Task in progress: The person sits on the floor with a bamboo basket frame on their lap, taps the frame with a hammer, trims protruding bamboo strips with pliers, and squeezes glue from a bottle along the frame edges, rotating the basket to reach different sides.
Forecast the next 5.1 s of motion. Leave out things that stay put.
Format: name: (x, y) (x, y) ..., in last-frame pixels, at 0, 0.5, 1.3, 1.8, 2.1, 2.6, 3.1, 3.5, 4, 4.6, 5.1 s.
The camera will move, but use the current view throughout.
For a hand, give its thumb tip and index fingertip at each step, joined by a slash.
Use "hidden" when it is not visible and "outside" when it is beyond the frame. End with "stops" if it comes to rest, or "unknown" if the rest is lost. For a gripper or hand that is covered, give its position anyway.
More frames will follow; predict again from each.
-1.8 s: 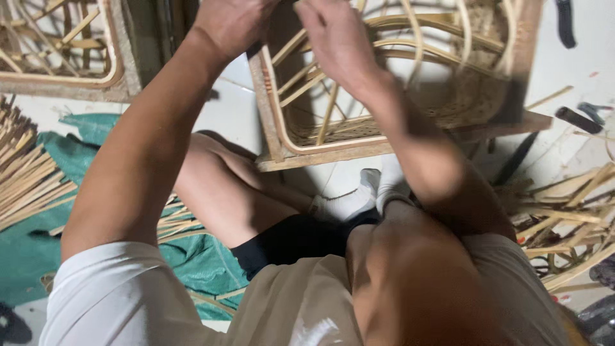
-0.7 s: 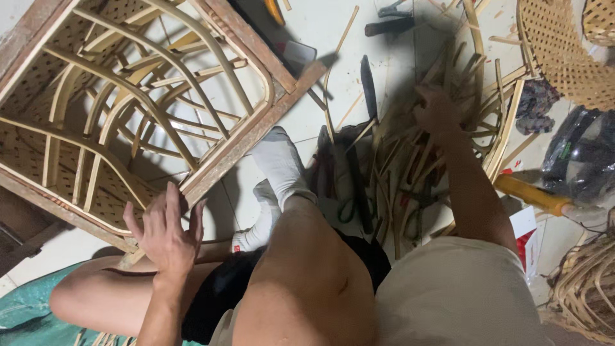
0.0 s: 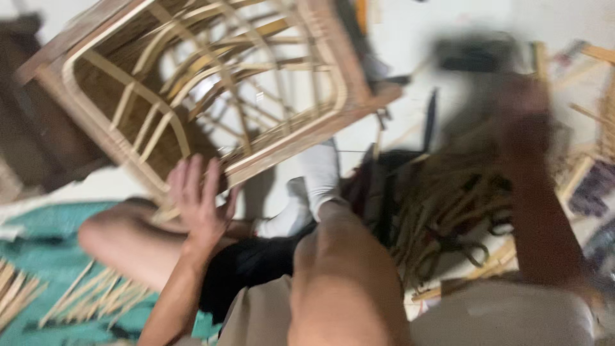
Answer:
bamboo basket in wooden frame: (207, 82) (236, 65) (226, 65) (237, 52) (239, 59) (199, 70) (212, 64) (185, 54) (191, 57) (198, 59) (214, 60)
small glue bottle with red cap: (369, 68) (369, 68) (369, 68) (369, 68) (369, 68) (369, 68) (369, 68) (369, 68) (367, 64) (429, 27) (423, 23)
left hand: (237, 182)/(217, 160) (244, 173)/(231, 149) unknown
right hand: (508, 77)/(513, 75) outside/(204, 13) (170, 9)/(176, 32) (172, 28)/(166, 2) (172, 34)/(162, 9) (263, 99)/(257, 63) (361, 128)/(371, 107) (385, 145)/(382, 136) (361, 79)/(366, 61) (418, 61)/(424, 48) (273, 287)/(285, 269)

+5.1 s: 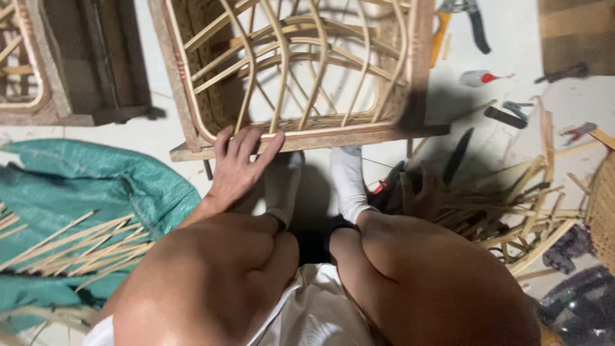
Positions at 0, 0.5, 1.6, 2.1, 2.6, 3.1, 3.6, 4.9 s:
bamboo basket in wooden frame: (298, 53) (264, 55) (296, 52) (293, 50) (305, 37) (302, 33) outside (308, 13)
dark metal hammer: (416, 223) (416, 223) hidden (398, 138) (341, 140) (482, 14) outside hidden
left hand: (259, 157)/(279, 134) (226, 153)/(254, 137) (273, 143)/(275, 122) (259, 142)/(283, 126) (230, 123)/(203, 103) (205, 97)/(178, 69) (206, 32)/(141, 9) (249, 112)/(227, 78)
right hand: (351, 267)/(361, 254) (408, 214)/(427, 208) (367, 257)/(378, 252) (401, 155)/(409, 153) (351, 159)/(346, 129) (459, 49)/(475, 50) outside outside

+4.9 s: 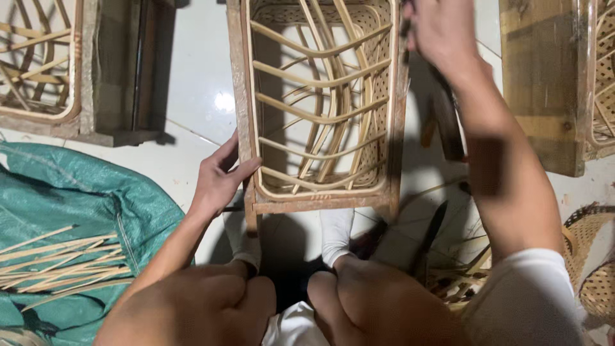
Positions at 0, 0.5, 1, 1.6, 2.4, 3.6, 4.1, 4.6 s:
bamboo basket in wooden frame: (322, 91) (321, 93) (326, 92) (331, 106) (332, 111) (332, 116) (334, 115) (330, 119)
dark metal hammer: hidden hidden hidden (260, 175) (303, 153) (286, 179) (273, 175) (284, 154)
left hand: (257, 163)/(243, 129) (260, 161)/(244, 128) (265, 179)/(247, 143) (279, 219)/(248, 159) (277, 212)/(248, 157) stops

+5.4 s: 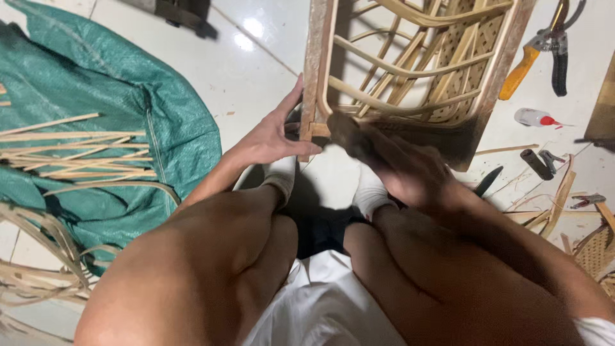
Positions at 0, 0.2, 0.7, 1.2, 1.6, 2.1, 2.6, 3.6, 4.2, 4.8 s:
bamboo basket in wooden frame: (413, 48) (411, 45) (394, 57) (386, 55) (372, 41) (347, 26) (385, 31) (419, 10) (422, 25) (426, 21)
dark metal hammer: (354, 138) (371, 151) (475, 180) (472, 155) (507, 142) (420, 209) hidden hidden hidden hidden
red-handled pliers: (408, 197) (408, 197) (408, 197) (408, 197) (408, 197) (408, 197) (408, 197) (395, 107) (365, 110) (368, 116)
left hand: (316, 152)/(301, 76) (314, 155)/(300, 80) (325, 148)/(342, 124) (316, 148)/(334, 128) (309, 148)/(321, 122) (281, 127)/(293, 94) (282, 76)/(274, 45) (312, 90)/(289, 71) (321, 101)/(298, 54) (321, 99)/(303, 52)
right hand: (365, 163)/(364, 128) (387, 177)/(386, 149) (458, 212)/(464, 194) (465, 174)/(459, 176) (493, 160)/(496, 147) (408, 219)/(425, 212) (398, 252)/(409, 221) (457, 123)/(434, 105) (382, 103)/(393, 87) (419, 129)/(409, 83)

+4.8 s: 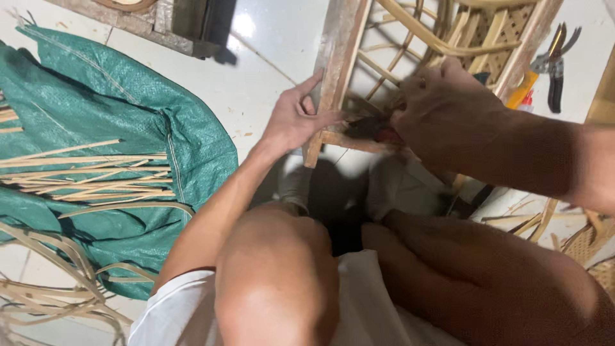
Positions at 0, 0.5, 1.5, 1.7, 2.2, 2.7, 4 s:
bamboo basket in wooden frame: (437, 48) (418, 65) (407, 65) (393, 63) (391, 67) (408, 65) (422, 63)
red-handled pliers: (377, 129) (391, 121) (478, 159) (448, 151) (428, 142) (445, 144) (444, 143)
left hand: (338, 118)/(318, 72) (318, 112)/(313, 78) (338, 135)/(338, 135) (337, 137)/(336, 136) (336, 133)/(334, 134) (331, 120)/(333, 117) (330, 121)/(316, 99)
right hand: (434, 152)/(425, 111) (445, 156)/(436, 116) (525, 184)/(519, 165) (507, 171)/(500, 151) (494, 155)/(482, 143) (489, 159)/(491, 146) (491, 156)/(467, 140)

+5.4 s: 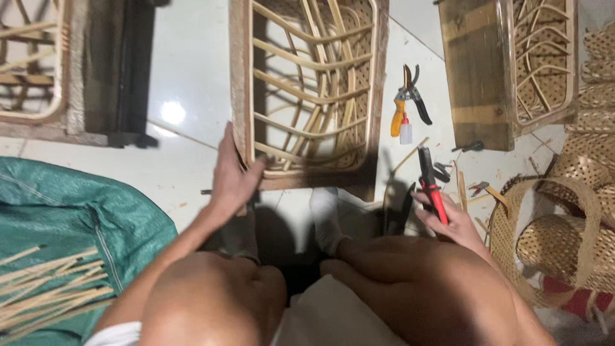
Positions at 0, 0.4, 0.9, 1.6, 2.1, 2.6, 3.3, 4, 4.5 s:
bamboo basket in wooden frame: (309, 85) (304, 78) (311, 78) (292, 98) (295, 92) (300, 86) (304, 53) (311, 54) (313, 80)
red-handled pliers: (430, 186) (393, 159) (377, 131) (370, 175) (346, 159) (350, 125) (261, 106) (254, 115) (269, 120)
left hand: (266, 158)/(227, 119) (238, 121)/(214, 71) (251, 146)/(240, 129) (223, 165)/(213, 168) (234, 152)/(236, 176) (216, 142)/(234, 167) (227, 133)/(243, 156) (238, 135)/(251, 144) (240, 141)/(250, 167)
right hand: (423, 216)/(419, 196) (403, 174)/(393, 160) (386, 152)/(379, 145) (366, 192)/(362, 191) (377, 176)/(358, 157) (378, 139)/(357, 121) (309, 96)/(309, 78) (294, 105)/(292, 87) (312, 119)/(312, 109)

